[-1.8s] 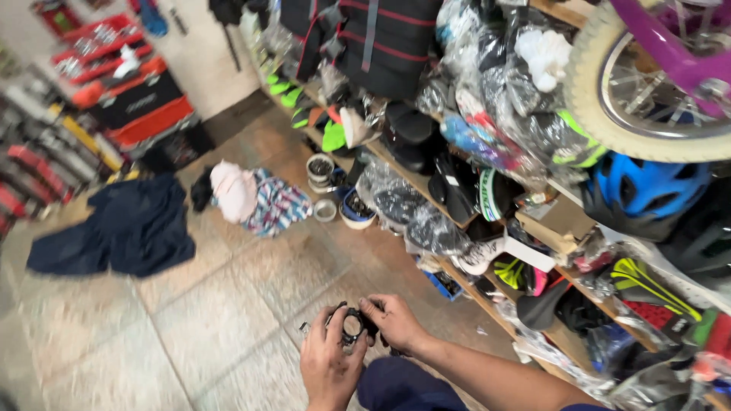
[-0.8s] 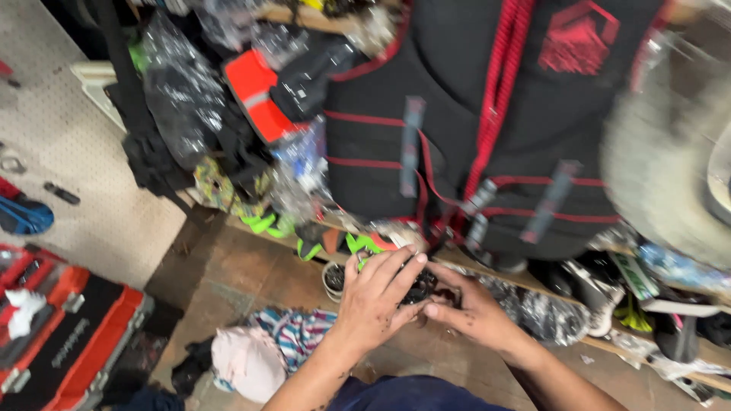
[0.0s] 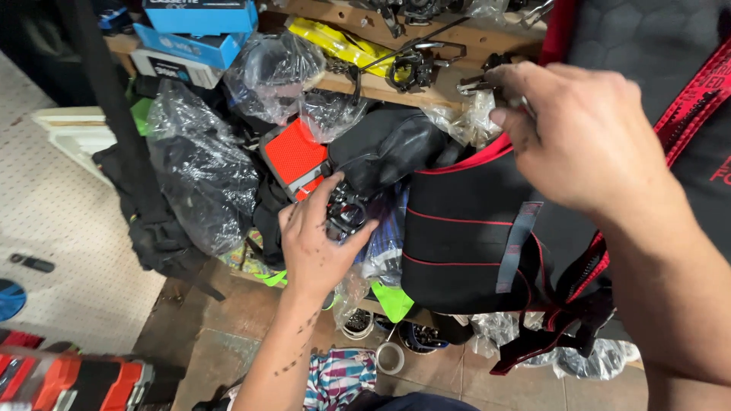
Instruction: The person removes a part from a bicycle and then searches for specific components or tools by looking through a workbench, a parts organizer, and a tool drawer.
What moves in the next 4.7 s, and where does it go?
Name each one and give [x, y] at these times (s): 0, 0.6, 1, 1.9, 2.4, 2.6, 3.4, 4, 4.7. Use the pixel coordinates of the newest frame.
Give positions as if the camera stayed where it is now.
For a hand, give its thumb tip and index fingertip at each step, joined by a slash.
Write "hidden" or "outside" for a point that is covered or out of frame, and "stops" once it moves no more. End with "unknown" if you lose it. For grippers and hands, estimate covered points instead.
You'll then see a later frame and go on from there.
black front derailleur with ring clamp: [346, 211] [365, 210] hidden hidden [408, 159] [394, 158] [359, 180] [359, 193] [360, 190]
black front derailleur with silver cage: [482, 75] [482, 75] [482, 75] [461, 100] [459, 141] [464, 147] [424, 194] [421, 196] [422, 190]
black and red life vest: [594, 205] [655, 203] [651, 187] [568, 197] stops
left hand: [374, 221]/[337, 179] [385, 228]/[362, 174] [428, 186]/[473, 150] [423, 202]/[442, 157] [423, 190]/[411, 108] [426, 202]/[389, 120] [398, 239]/[357, 144] [400, 241]/[356, 159] [374, 214]/[367, 158]
right hand: [505, 117]/[505, 82] [546, 161]/[570, 137] [532, 108]/[525, 89] [488, 116]/[481, 129] [484, 154]/[479, 180] [499, 160]/[491, 183] [458, 217]/[447, 227] [443, 221]/[436, 222] [425, 215]/[438, 207]

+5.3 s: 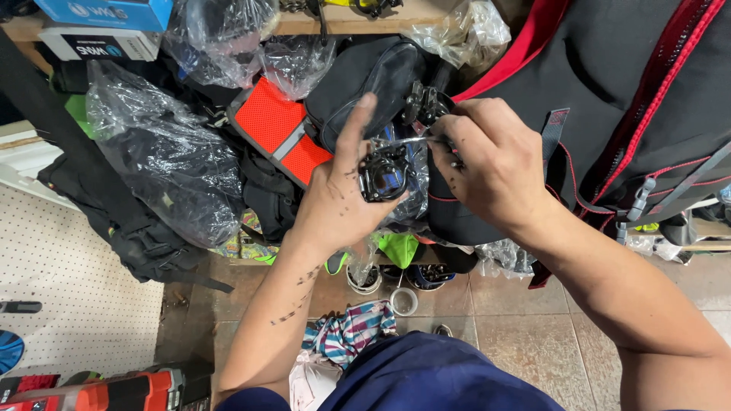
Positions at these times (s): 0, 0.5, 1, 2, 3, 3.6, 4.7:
black front derailleur with ring clamp: [385, 175] [380, 164] [350, 187] [367, 213] [331, 223] [342, 190] [336, 134]
black front derailleur with silver cage: [428, 111] [401, 100] [395, 124] [385, 169] [342, 184] [354, 146] [349, 70]
dark front derailleur with round clamp: [375, 6] [375, 6] [375, 6] [375, 6] outside outside outside
left hand: [405, 193]/[369, 98] [402, 177]/[387, 143] [365, 197]/[357, 176] [376, 216]/[374, 199] [336, 226]/[337, 210] [354, 192]/[353, 178] [355, 133]/[349, 113]
right hand: [435, 130]/[437, 125] [410, 144]/[401, 136] [497, 32]/[483, 31] [484, 72]/[482, 43] [410, 13]/outside outside [398, 3]/outside

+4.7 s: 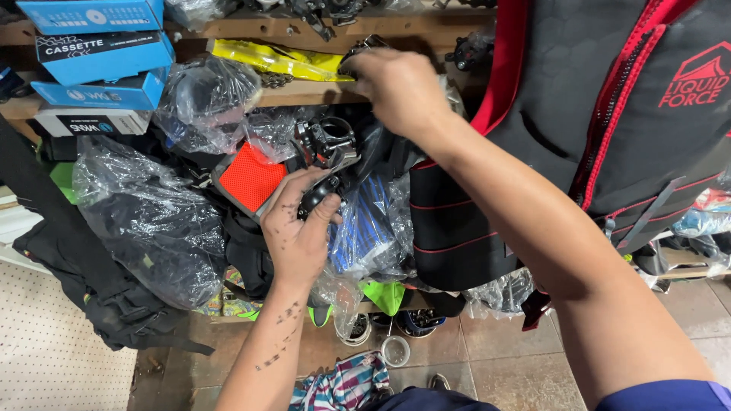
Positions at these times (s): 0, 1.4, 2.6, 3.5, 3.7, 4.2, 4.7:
black front derailleur with ring clamp: [318, 194] [348, 64] [327, 74] [321, 77] stops
black front derailleur with silver cage: [328, 139] [428, 60] [403, 62] stops
shiny chrome and black front derailleur: [471, 51] [471, 51] [471, 51] [471, 51] [471, 51] [480, 43] [539, 46]
small clear plastic bag: hidden hidden hidden [507, 49] [507, 49] [478, 36] hidden
set of metal hex keys: hidden [522, 351] [565, 358] hidden hidden hidden hidden
black and red life vest: [588, 137] [588, 137] [588, 137] [621, 149] [603, 135] [605, 127] [614, 123]
left hand: [335, 193]/[328, 175] [428, 61]/[412, 9] [342, 87]/[330, 48] [504, 245]/[498, 181] [511, 267]/[513, 194] [498, 100]/[508, 100] [495, 65]/[508, 68]
right hand: [369, 81]/[353, 61] [520, 310]/[516, 302] [564, 313]/[566, 304] [606, 276]/[609, 269] [558, 204]/[538, 176] [507, 186]/[538, 185] [511, 188]/[533, 188]

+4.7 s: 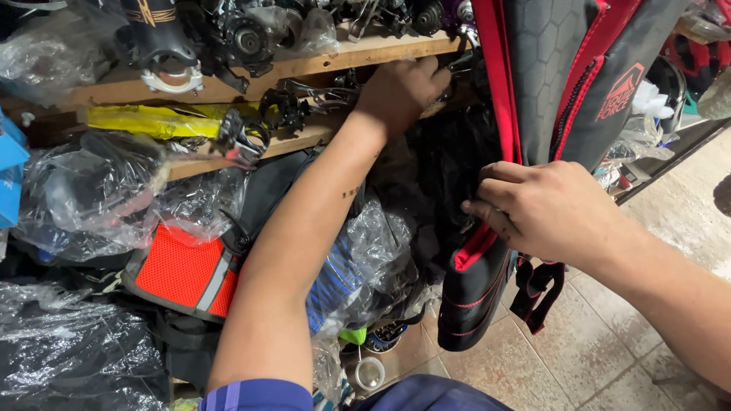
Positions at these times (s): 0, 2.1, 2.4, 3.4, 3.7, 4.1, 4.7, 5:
black front derailleur with ring clamp: [240, 137] [240, 137] [240, 137] [184, 231] [214, 246] [341, 101] [376, 94] [394, 91]
shiny chrome and black front derailleur: [455, 65] [398, 60] [396, 63] [78, 367] [212, 383] [272, 277] [246, 237] [239, 262]
small clear plastic bag: hidden [404, 100] [399, 111] [136, 337] [268, 360] [293, 307] [259, 275] [247, 294]
black and red life vest: [548, 131] [495, 161] stops
left hand: [414, 85]/[428, 87] [404, 62]/[382, 36] [395, 84]/[378, 43] [67, 381]/[16, 383] [210, 389]/[182, 377] [277, 298]/[251, 286] [247, 258]/[222, 238] [227, 280]/[209, 261]
right hand: [473, 207]/[490, 201] [342, 285]/[341, 274] [328, 321]/[285, 305] [198, 268]/[182, 245] [223, 236]/[200, 205] [348, 128]/[346, 91] unknown

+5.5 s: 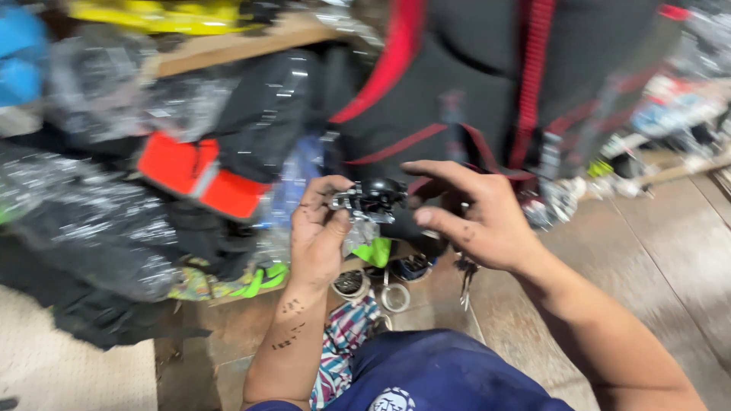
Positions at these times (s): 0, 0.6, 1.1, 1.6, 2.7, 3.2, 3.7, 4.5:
shiny chrome and black front derailleur: [371, 203] outside outside outside outside outside outside outside
small clear plastic bag: [358, 234] [722, 315] outside outside outside hidden hidden hidden
set of metal hex keys: [466, 280] outside outside outside outside outside outside hidden
left hand: [345, 207]/[342, 183] outside/[726, 306] outside outside outside outside outside outside
right hand: [416, 214]/[412, 175] outside outside outside outside outside outside outside

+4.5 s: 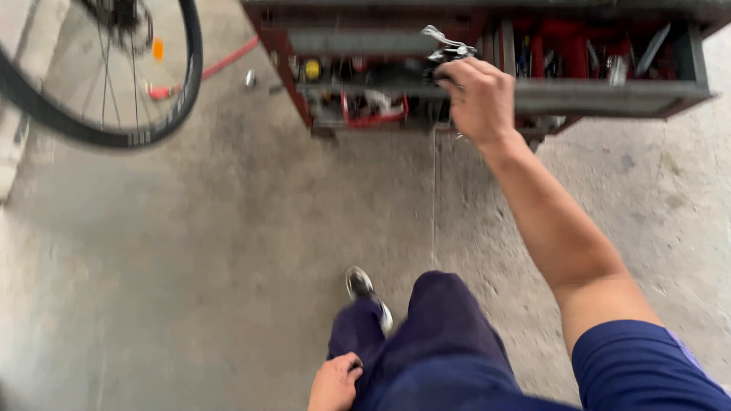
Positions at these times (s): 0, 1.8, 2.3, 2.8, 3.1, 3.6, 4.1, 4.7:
red parts organizer with translucent lid: hidden hidden [409, 114] [332, 199] [310, 237] [305, 235] [312, 239] [316, 237]
right hand: [442, 77]/[438, 72] [419, 82]/[429, 75] [414, 136]/[428, 119] [385, 200]/[375, 189] [350, 237]/[324, 214] [339, 241]/[320, 214] [350, 241]/[321, 220] [348, 250]/[324, 221]

